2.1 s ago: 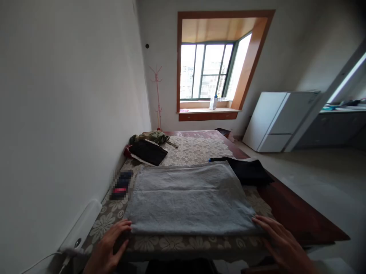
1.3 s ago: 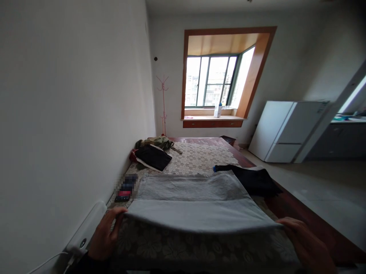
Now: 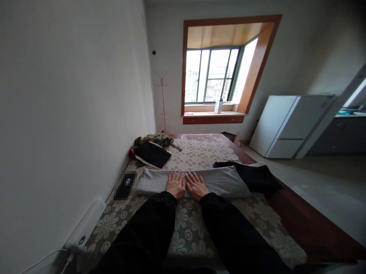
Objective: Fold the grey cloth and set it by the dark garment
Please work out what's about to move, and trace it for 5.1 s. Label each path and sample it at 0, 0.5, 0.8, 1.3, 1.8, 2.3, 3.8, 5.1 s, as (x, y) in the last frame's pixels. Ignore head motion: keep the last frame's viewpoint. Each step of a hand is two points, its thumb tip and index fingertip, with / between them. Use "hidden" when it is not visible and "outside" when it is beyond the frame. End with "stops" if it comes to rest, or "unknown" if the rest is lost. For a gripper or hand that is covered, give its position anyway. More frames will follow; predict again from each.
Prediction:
grey cloth: (190, 183) (190, 183) (190, 183) (190, 183) (189, 185) (195, 215) (209, 218) (174, 202)
left hand: (185, 184)/(184, 174) (167, 181)/(164, 172) (163, 181)/(161, 174) (151, 195)/(155, 188) (140, 195)/(144, 191) (124, 228)/(130, 222) unknown
right hand: (187, 185)/(186, 176) (207, 183)/(208, 174) (208, 183)/(208, 175) (216, 185)/(214, 178) (239, 192)/(245, 193) (262, 220)/(265, 215) (153, 201)/(158, 186) (164, 181)/(163, 162)

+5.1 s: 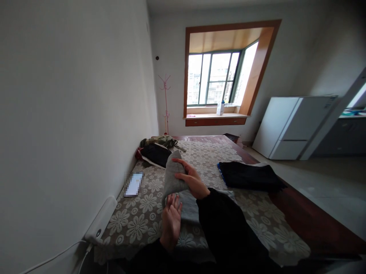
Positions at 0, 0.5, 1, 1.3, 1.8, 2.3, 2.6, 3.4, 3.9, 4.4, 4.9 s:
grey cloth: (184, 195) (201, 201) (200, 204) (201, 205) (201, 205) (201, 205) (201, 205) (198, 204) (199, 205) (201, 206) (202, 207)
left hand: (173, 196)/(178, 188) (190, 215)/(189, 211) (190, 229)/(187, 223) (187, 228)/(185, 221) (198, 204)/(196, 193) (190, 202)/(187, 189) (188, 202)/(183, 188) (174, 197)/(170, 190) (176, 198)/(175, 188) (172, 201)/(168, 200) (171, 197)/(170, 191)
right hand: (175, 175)/(173, 160) (224, 196)/(217, 181) (227, 208)/(219, 192) (225, 209)/(219, 192) (222, 205)/(219, 192) (223, 206)/(219, 192) (223, 207)/(219, 194) (223, 206)/(217, 196) (224, 206)/(226, 194) (225, 207)/(226, 192) (225, 208)/(220, 204)

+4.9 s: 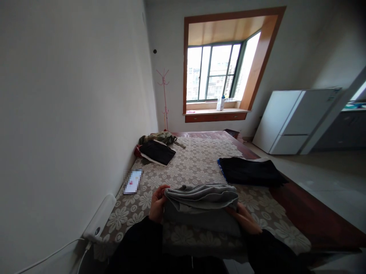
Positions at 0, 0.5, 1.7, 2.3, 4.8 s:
grey cloth: (201, 205) (200, 206) (201, 206) (200, 205) (244, 164)
left hand: (169, 195)/(169, 189) (172, 194)/(173, 189) (170, 196)/(173, 187) (169, 195)/(175, 187) (187, 179)/(189, 176)
right hand: (225, 206)/(220, 201) (227, 198)/(227, 186) (224, 207)/(219, 191) (224, 207)/(220, 191) (245, 154)/(245, 151)

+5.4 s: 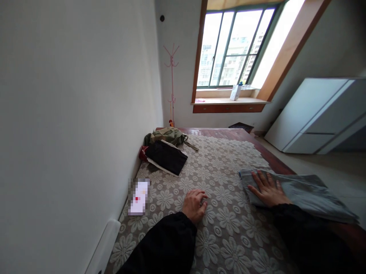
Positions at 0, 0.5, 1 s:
left hand: (207, 204)/(210, 199) (205, 203)/(207, 196) (159, 193)/(152, 181)

